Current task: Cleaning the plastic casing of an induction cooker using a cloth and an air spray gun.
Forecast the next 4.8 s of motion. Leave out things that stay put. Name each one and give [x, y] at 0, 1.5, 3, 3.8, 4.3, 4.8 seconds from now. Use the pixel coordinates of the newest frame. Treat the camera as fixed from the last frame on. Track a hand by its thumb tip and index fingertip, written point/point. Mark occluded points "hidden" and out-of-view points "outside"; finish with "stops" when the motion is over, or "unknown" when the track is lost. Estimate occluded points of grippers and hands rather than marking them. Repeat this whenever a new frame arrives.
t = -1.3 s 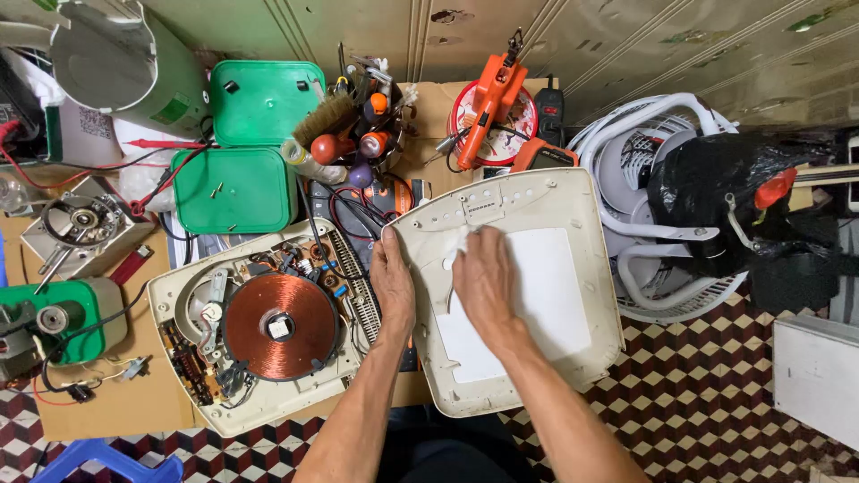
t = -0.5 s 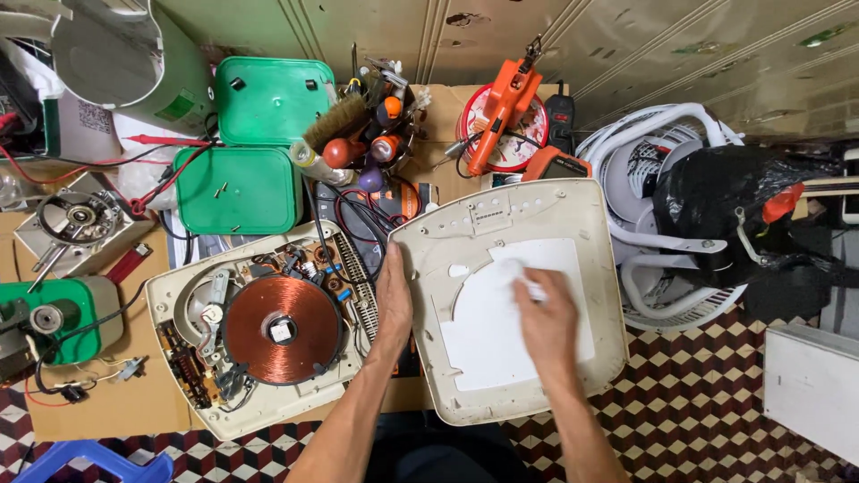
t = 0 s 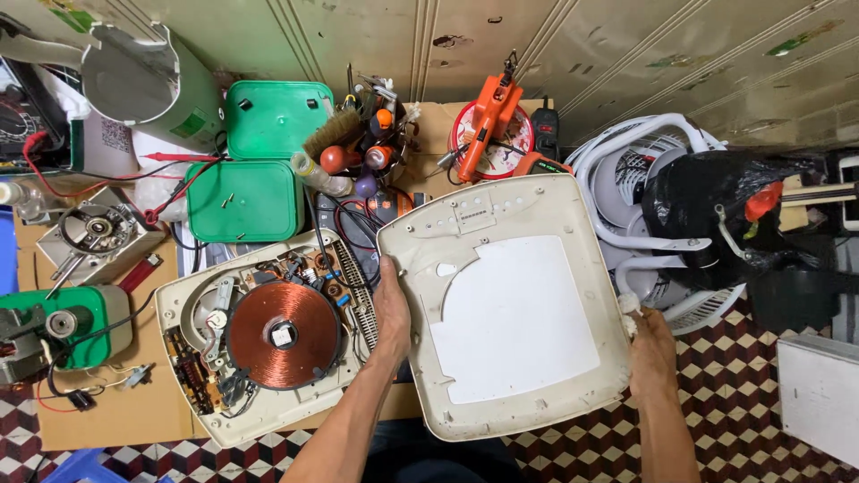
beige plastic cooker cover with white panel: [507, 309] [483, 299] [486, 295] [493, 299] stops
small white cleaning cloth: [628, 310] [514, 180] [503, 190] [455, 205] [413, 235] [416, 273]
left hand: [384, 260]/[402, 273] [359, 273]/[384, 288] [361, 265]/[393, 288] [373, 270]/[395, 265] [373, 271]/[399, 269] [369, 269]/[403, 281]
right hand: [632, 314]/[624, 307] [516, 196]/[520, 176] [506, 195]/[514, 186] [462, 214]/[464, 203] [412, 255]/[411, 243] [424, 289]/[418, 273]

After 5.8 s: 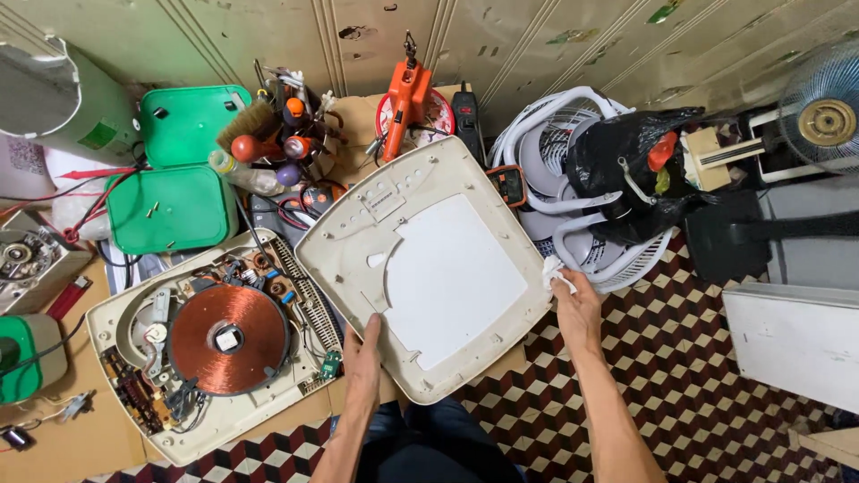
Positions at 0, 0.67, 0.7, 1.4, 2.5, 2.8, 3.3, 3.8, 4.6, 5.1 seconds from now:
beige plastic cooker cover with white panel: [425, 271] [319, 354] [312, 355] [368, 364] [426, 354] [419, 351] [421, 352] [425, 347] [417, 337] [408, 336]
small white cleaning cloth: [554, 274] [514, 313] [516, 313] [490, 276] [415, 200] [413, 198] [412, 210] [467, 257] [453, 231] [455, 239]
left hand: [374, 319]/[367, 312] [261, 385]/[227, 349] [253, 388]/[218, 353] [315, 389]/[283, 358] [393, 390]/[346, 380] [385, 391]/[344, 381] [383, 403]/[338, 397] [374, 418]/[328, 407] [374, 402]/[334, 393] [357, 407]/[318, 397]
right hand: [556, 281]/[555, 272] [518, 320]/[513, 311] [520, 320]/[516, 310] [487, 275]/[487, 266] [414, 197]/[417, 182] [415, 203]/[417, 188] [417, 211]/[420, 200] [466, 260]/[473, 251] [454, 238]/[454, 232] [462, 248]/[471, 240]

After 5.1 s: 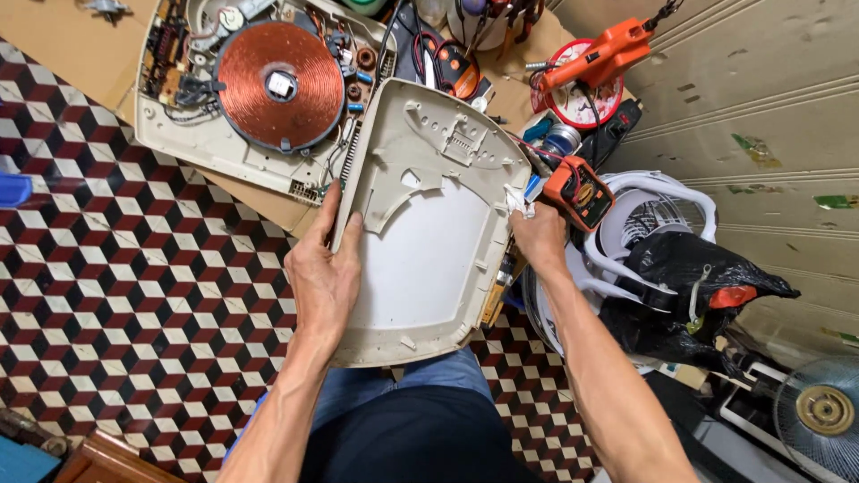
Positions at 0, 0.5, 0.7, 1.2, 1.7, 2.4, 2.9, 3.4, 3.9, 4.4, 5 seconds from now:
beige plastic cooker cover with white panel: [424, 225] [420, 227] [423, 225] [419, 225] [433, 231] [446, 242] [439, 257] [444, 273] [428, 264] [431, 252] [430, 249]
small white cleaning cloth: [518, 201] [517, 211] [519, 211] [519, 213] [516, 214] [512, 233] [515, 246] [495, 297] [462, 375] [464, 338] [453, 337]
left hand: [357, 220]/[332, 181] [358, 248]/[327, 229] [326, 360]/[324, 317] [410, 350]/[403, 330] [353, 345]/[331, 311] [384, 289]/[394, 211] [378, 298]/[380, 227] [368, 295]/[367, 223] [360, 282]/[347, 221] [358, 274]/[343, 215] [352, 271]/[338, 214]
right hand: [517, 213]/[527, 216] [516, 221]/[519, 230] [516, 223]/[517, 229] [517, 223]/[516, 233] [516, 223]/[510, 231] [508, 239]/[510, 240] [508, 258]/[506, 265] [494, 304]/[496, 309] [459, 380]/[461, 383] [471, 343]/[467, 337] [463, 344]/[461, 340]

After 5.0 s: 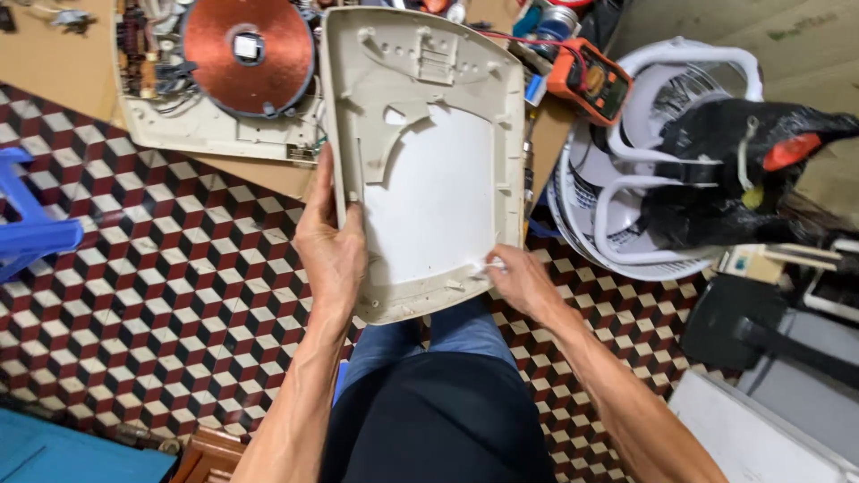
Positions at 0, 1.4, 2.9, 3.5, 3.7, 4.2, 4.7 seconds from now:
small white cleaning cloth: [483, 264] [469, 272] [403, 285] [433, 286] [399, 287] [404, 277] [397, 276]
left hand: [354, 205]/[322, 147] [356, 202]/[326, 140] [357, 201]/[326, 140] [359, 201]/[327, 141] [360, 203]/[328, 145] [366, 205]/[332, 156] [364, 202]/[338, 175]
right hand: [495, 269]/[493, 267] [482, 280]/[479, 276] [412, 288]/[412, 282] [445, 290]/[435, 285] [407, 298]/[405, 290] [417, 298]/[417, 288] [395, 281]/[395, 261]

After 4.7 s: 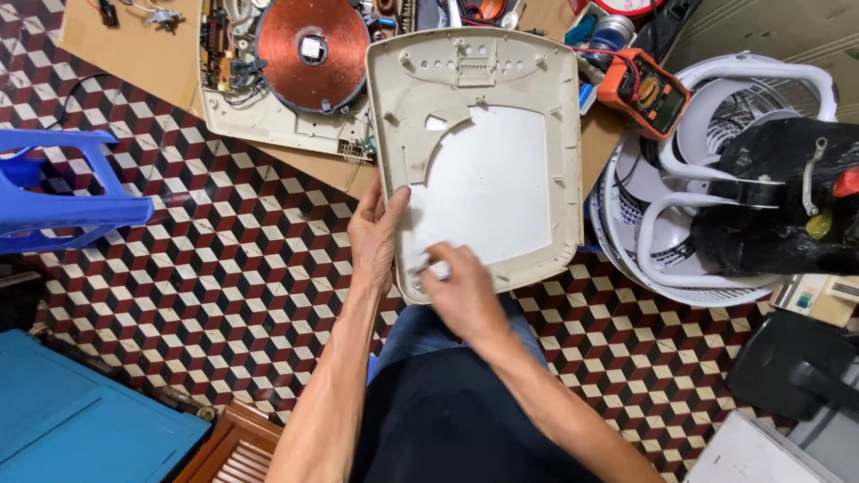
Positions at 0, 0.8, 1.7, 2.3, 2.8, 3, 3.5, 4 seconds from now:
small white cleaning cloth: [429, 268] [408, 264] [417, 166] [422, 123] [489, 161] [533, 112] [530, 102] [530, 96]
left hand: [405, 194]/[383, 169] [391, 197]/[396, 182] [398, 196]/[401, 181] [394, 192]/[395, 178] [398, 180]/[401, 183] [407, 173]/[403, 180] [392, 176]/[407, 191] [392, 170]/[404, 193]
right hand: [428, 272]/[429, 254] [414, 280]/[407, 264] [418, 185]/[422, 181] [423, 146]/[426, 140] [483, 176]/[483, 165] [521, 126]/[528, 114] [518, 111]/[528, 104] [517, 107]/[528, 102]

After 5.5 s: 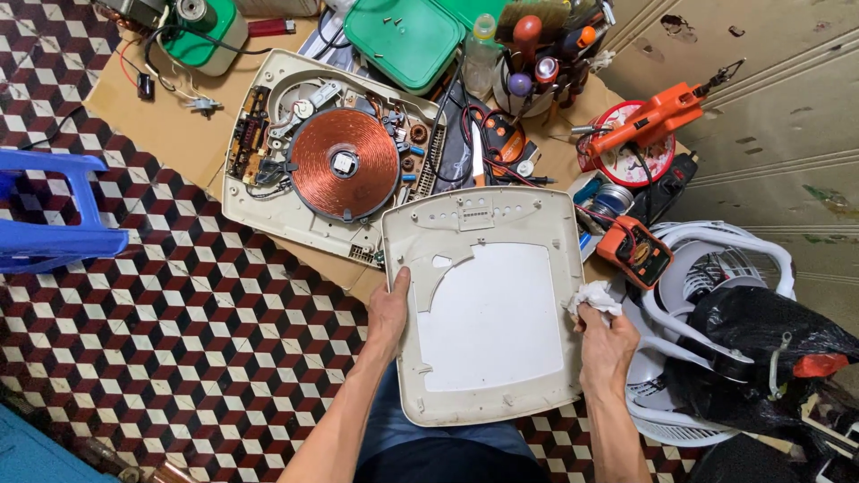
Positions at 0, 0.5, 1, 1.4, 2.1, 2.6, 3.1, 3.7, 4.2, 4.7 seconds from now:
beige plastic cooker cover with white panel: [486, 306] [487, 306] [492, 305] [491, 305] [491, 290] [488, 291] [492, 289] [492, 281] [492, 288] [489, 296]
small white cleaning cloth: [592, 301] [521, 259] [453, 198] [459, 202] [438, 204] [469, 196] [445, 200] [381, 221] [412, 199] [482, 158]
left hand: [404, 271]/[410, 283] [405, 271]/[411, 281] [408, 271]/[411, 276] [408, 270]/[411, 278] [410, 278]/[412, 280] [410, 277]/[412, 281] [410, 266]/[405, 265] [392, 246]/[391, 243] stops
right hand: [582, 305]/[582, 299] [509, 273]/[509, 263] [453, 211]/[458, 202] [449, 205]/[456, 206] [415, 202]/[418, 221] [450, 189]/[452, 198] [449, 208]/[446, 198] [411, 225]/[395, 217] [442, 208]/[427, 197] [486, 173]/[484, 156]

